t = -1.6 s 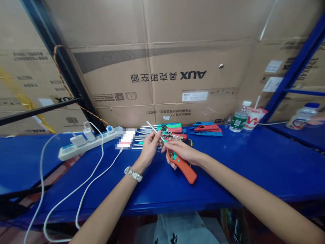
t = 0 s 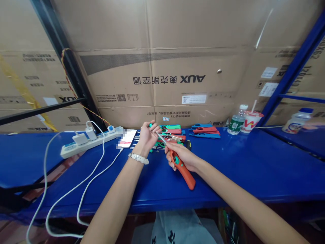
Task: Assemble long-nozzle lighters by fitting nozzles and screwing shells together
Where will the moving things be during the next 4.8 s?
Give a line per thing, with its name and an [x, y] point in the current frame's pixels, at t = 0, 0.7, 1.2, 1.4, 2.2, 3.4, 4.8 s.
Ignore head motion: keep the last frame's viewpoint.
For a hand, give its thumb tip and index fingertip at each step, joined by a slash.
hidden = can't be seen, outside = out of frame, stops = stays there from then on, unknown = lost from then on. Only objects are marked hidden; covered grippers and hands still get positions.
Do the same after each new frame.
orange long-nozzle lighter: [183, 169] [182, 171] [185, 171] [185, 170] [185, 168] [162, 161] [169, 132]
small green nozzle collar: [151, 125] [151, 125] [141, 123] [142, 126] hidden hidden hidden
left hand: [153, 122]/[152, 123] [151, 119]/[149, 130] [140, 114]/[142, 124] [147, 122]/[149, 126] [149, 142]/[151, 137] [159, 157]/[154, 160] [162, 125]/[161, 128]
right hand: [164, 143]/[166, 151] [163, 144]/[165, 153] [165, 145]/[168, 154] [168, 143]/[170, 151] [169, 143]/[169, 149] [159, 167]/[156, 157] [169, 131]/[170, 136]

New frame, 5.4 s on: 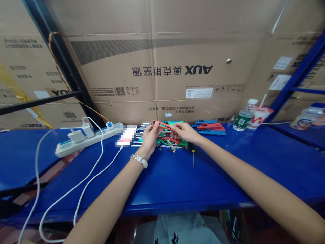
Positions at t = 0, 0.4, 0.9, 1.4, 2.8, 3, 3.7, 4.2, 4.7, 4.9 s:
orange long-nozzle lighter: [167, 127] [172, 143] [176, 162] [179, 160] [174, 157] [174, 157] [168, 161] stops
black and yellow screwdriver: [193, 150] [193, 150] [193, 150] [199, 146] [186, 139] [189, 139] [190, 137] [183, 138] [189, 136] [191, 135]
left hand: [160, 121]/[160, 125] [160, 140]/[161, 144] [172, 159]/[167, 162] [187, 166]/[184, 159] [184, 161]/[180, 157] [184, 162]/[180, 158] [188, 131]/[183, 126] [191, 130]/[182, 130] [191, 132]/[182, 128] [191, 128]/[187, 125]
right hand: [169, 126]/[170, 132] [175, 150]/[171, 143] [174, 167]/[170, 159] [190, 147]/[194, 143] [175, 141]/[181, 142] [178, 142]/[177, 142] [176, 143]/[177, 142] [174, 143]/[176, 142] [175, 141]/[177, 140] [176, 140]/[177, 141]

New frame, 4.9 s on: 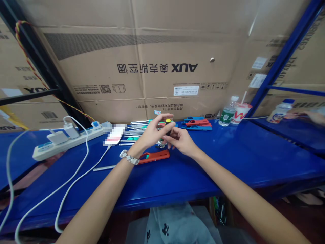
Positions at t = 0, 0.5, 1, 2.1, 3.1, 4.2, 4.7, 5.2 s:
black and yellow screwdriver: [168, 129] [164, 129] [169, 128] [165, 128] [168, 128] [183, 143] hidden hidden
left hand: [175, 124]/[172, 122] [173, 125]/[171, 123] [172, 124]/[173, 122] [174, 128]/[164, 125] [172, 127]/[169, 121] [169, 151]/[169, 154] [167, 150]/[167, 153] [165, 145]/[164, 147]
right hand: [162, 137]/[164, 137] [161, 137]/[164, 139] [163, 137]/[163, 138] [160, 139]/[163, 136] [161, 138]/[165, 137] [182, 145]/[187, 150] [169, 153]/[171, 146] [162, 161]/[166, 154]

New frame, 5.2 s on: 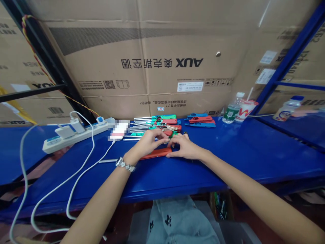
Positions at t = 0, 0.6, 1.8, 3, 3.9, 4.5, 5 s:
orange long-nozzle lighter: [157, 153] [155, 153] [161, 135] [164, 122] [158, 119] [156, 119] [159, 118]
left hand: [169, 140]/[168, 142] [153, 138]/[156, 141] [151, 120]/[151, 128] [157, 115]/[157, 119] [146, 111]/[146, 117] [144, 110]/[145, 115] [148, 110]/[148, 115]
right hand: [166, 157]/[169, 149] [167, 156]/[169, 149] [160, 138]/[163, 135] [159, 123]/[161, 124] [159, 115]/[157, 112] [160, 119]/[157, 117] [158, 117]/[157, 115]

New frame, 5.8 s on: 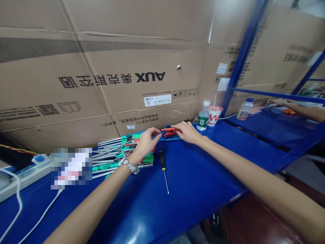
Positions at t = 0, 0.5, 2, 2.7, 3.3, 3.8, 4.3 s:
black and yellow screwdriver: [163, 165] [163, 165] [163, 165] [163, 165] [162, 162] [144, 151] [147, 157]
green long-nozzle lighter: [136, 136] [136, 136] [134, 135] [132, 188] [139, 186] [137, 186] [136, 186]
left hand: [163, 135]/[162, 135] [170, 140]/[173, 140] [126, 158]/[128, 158] [136, 190]/[137, 178] [147, 188]/[146, 177] stops
right hand: [176, 131]/[170, 128] [179, 135]/[171, 126] [140, 135]/[140, 133] [136, 175]/[138, 176] [161, 166]/[161, 155] [136, 157]/[143, 148] [139, 166]/[145, 160]

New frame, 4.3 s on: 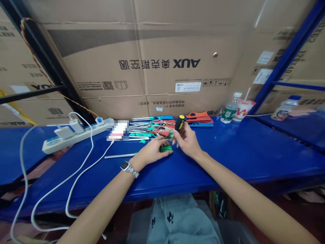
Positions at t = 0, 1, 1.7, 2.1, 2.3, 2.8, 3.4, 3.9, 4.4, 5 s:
black and yellow screwdriver: [179, 125] [172, 129] [169, 124] stops
left hand: [172, 152]/[170, 148] [172, 153]/[171, 149] [179, 123]/[168, 120] [176, 123]/[172, 121] [178, 123]/[171, 118] [176, 122]/[172, 118] [173, 119]/[174, 118] [174, 120]/[174, 119] [177, 121]/[173, 121] [178, 123]/[168, 119]
right hand: [171, 131]/[174, 130] [167, 137]/[167, 136] [163, 134]/[168, 132] [164, 135]/[166, 135] [163, 133]/[168, 133] [164, 134]/[165, 134] [166, 133]/[167, 136] [165, 134]/[165, 135] [163, 135]/[164, 132] [164, 132]/[168, 131]

